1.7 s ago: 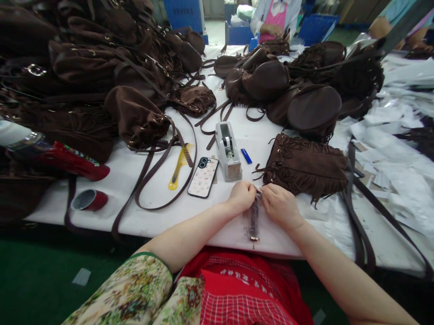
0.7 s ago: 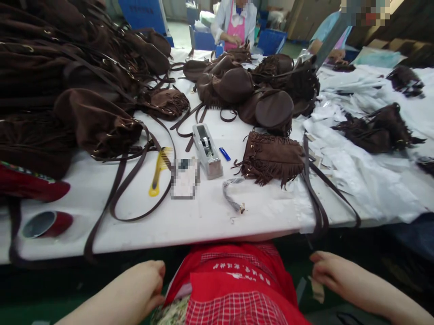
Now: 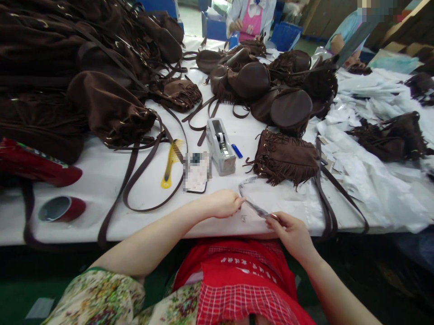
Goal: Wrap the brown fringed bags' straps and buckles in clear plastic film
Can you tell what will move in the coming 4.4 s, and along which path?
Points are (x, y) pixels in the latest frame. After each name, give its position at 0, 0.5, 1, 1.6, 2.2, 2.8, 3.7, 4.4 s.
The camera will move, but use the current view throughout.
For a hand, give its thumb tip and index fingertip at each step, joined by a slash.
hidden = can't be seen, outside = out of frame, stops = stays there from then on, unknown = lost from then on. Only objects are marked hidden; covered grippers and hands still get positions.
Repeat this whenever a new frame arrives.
plastic-wrapped buckle strap: (254, 207) (266, 233) (261, 228) (256, 205) (234, 203) (237, 197) (254, 185) (262, 190)
left hand: (247, 199)/(240, 213) (267, 221)/(264, 227) (264, 217)/(260, 219) (255, 214)/(249, 223) (214, 218)/(218, 213) (236, 193)/(237, 200) (245, 191)/(246, 190) (255, 191)/(260, 192)
right hand: (269, 220)/(267, 223) (268, 253)/(263, 245) (271, 254)/(261, 238) (260, 207)/(257, 205) (259, 192)/(248, 187) (240, 207)/(240, 210) (250, 185)/(250, 184) unknown

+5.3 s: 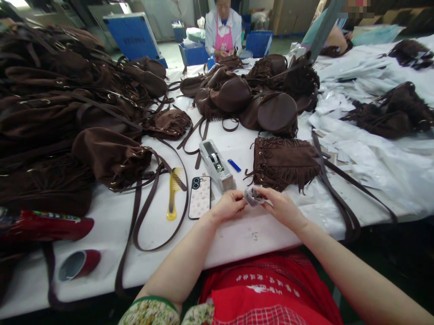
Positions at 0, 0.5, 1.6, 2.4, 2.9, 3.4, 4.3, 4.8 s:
tan cardboard strip: hidden hidden hidden hidden hidden (294, 186) (270, 215) (263, 209)
left hand: (251, 202)/(249, 207) (246, 202)/(250, 195) (245, 203)/(253, 199) (249, 197)/(252, 200) (250, 199)/(253, 201) (251, 195)/(251, 203) stops
right hand: (264, 202)/(255, 193) (259, 202)/(256, 200) (267, 198)/(258, 192) (349, 170)/(341, 169) (352, 168)/(350, 168) (296, 187)/(294, 189) (268, 213)/(274, 219) (261, 202)/(260, 202)

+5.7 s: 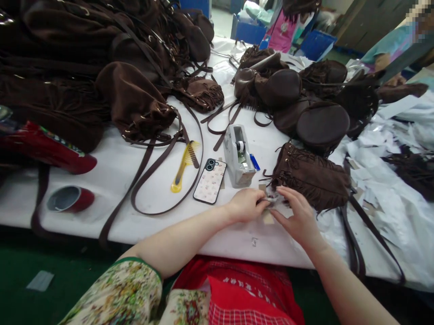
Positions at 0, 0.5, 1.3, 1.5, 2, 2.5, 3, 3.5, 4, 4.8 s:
plastic-wrapped buckle strap: (273, 200) (269, 202) (267, 197) (268, 194) (265, 200) (266, 192) (268, 193) (270, 197) (268, 196) (261, 197)
tan cardboard strip: (269, 217) (260, 213) (256, 215) (258, 210) (266, 211) (266, 200) hidden hidden hidden hidden
left hand: (268, 203)/(262, 207) (264, 207)/(259, 207) (261, 204)/(260, 204) (262, 200)/(262, 201) (265, 198)/(265, 198) (260, 199)/(265, 182) (268, 203)/(265, 200) (270, 202)/(263, 207) (268, 201)/(263, 206) (263, 186)/(266, 196)
right hand: (274, 207)/(277, 193) (268, 208)/(265, 199) (263, 203)/(269, 201) (267, 201)/(269, 199) (269, 211)/(261, 207) (269, 198)/(268, 200) (271, 193)/(271, 194) (268, 198)/(269, 199) (267, 197)/(269, 199) (272, 201)/(258, 189)

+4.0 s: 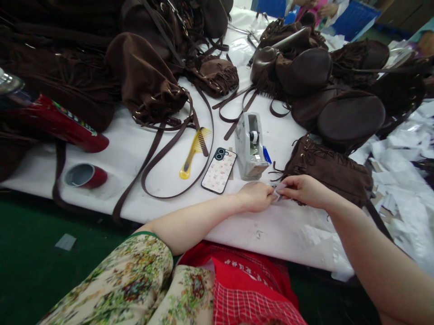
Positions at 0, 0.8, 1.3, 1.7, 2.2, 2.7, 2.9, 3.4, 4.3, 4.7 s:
piece of clear tape: hidden hidden (267, 155) (259, 148) (261, 180) (278, 190) (278, 193) (275, 190) hidden hidden
left hand: (277, 197)/(271, 202) (274, 181)/(276, 192) (276, 190)/(273, 196) (275, 190)/(272, 197) (271, 195)/(271, 198) (275, 190)/(275, 198) (275, 190)/(275, 200) (274, 190)/(275, 197) (269, 182)/(270, 191) (271, 186)/(271, 196)
right hand: (277, 193)/(278, 195) (282, 198)/(269, 183) (281, 165)/(271, 160) (260, 156)/(261, 159) (261, 177)/(264, 185) (285, 191)/(284, 196) (281, 197)/(278, 202) (276, 191)/(277, 204) (266, 194)/(266, 200) (271, 199)/(272, 200)

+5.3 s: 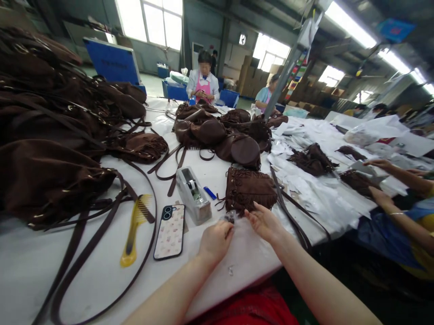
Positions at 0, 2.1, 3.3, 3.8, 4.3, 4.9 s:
brown fringed bag: (251, 190) (249, 164) (240, 168) stops
plastic-wrapped buckle strap: (231, 218) (266, 189) stops
long brown strap: hidden (224, 257) (211, 261) (199, 300) (204, 299) outside
left hand: (230, 230)/(233, 230) outside outside outside outside outside
right hand: (253, 205)/(252, 209) (267, 153)/(267, 154) (246, 230)/(231, 229) outside outside (218, 257)/(214, 270)

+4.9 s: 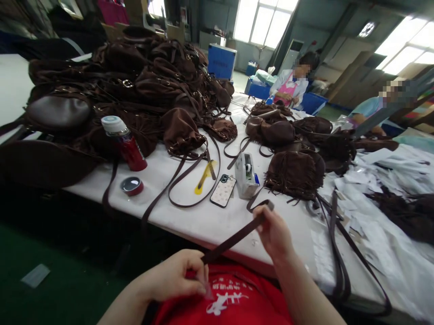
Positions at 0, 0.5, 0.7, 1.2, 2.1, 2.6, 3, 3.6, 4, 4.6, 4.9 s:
long brown strap: (234, 238) (241, 233) (230, 233) (246, 235) (274, 240) (256, 242) (253, 230) (263, 221) (254, 222) (253, 229) (245, 227)
clear plastic sleeve: (203, 289) (212, 272) (212, 263) (218, 267) (235, 252) (229, 256) (224, 251) (225, 245) (226, 240) (220, 237) (225, 236)
left hand: (211, 294)/(207, 295) (221, 269)/(215, 271) (220, 267)/(216, 266) (222, 270)/(212, 274) (235, 256)/(231, 259) (231, 261)/(227, 260) (227, 240)/(226, 252) unknown
right hand: (258, 212)/(251, 219) (262, 210)/(256, 212) (238, 222)/(234, 235) (232, 241)/(225, 242) (269, 240)/(260, 235) (256, 242)/(248, 239) (239, 235)/(230, 232) (272, 215)/(256, 209) (255, 221)/(237, 220) (257, 218)/(241, 216) (244, 214)/(229, 218)

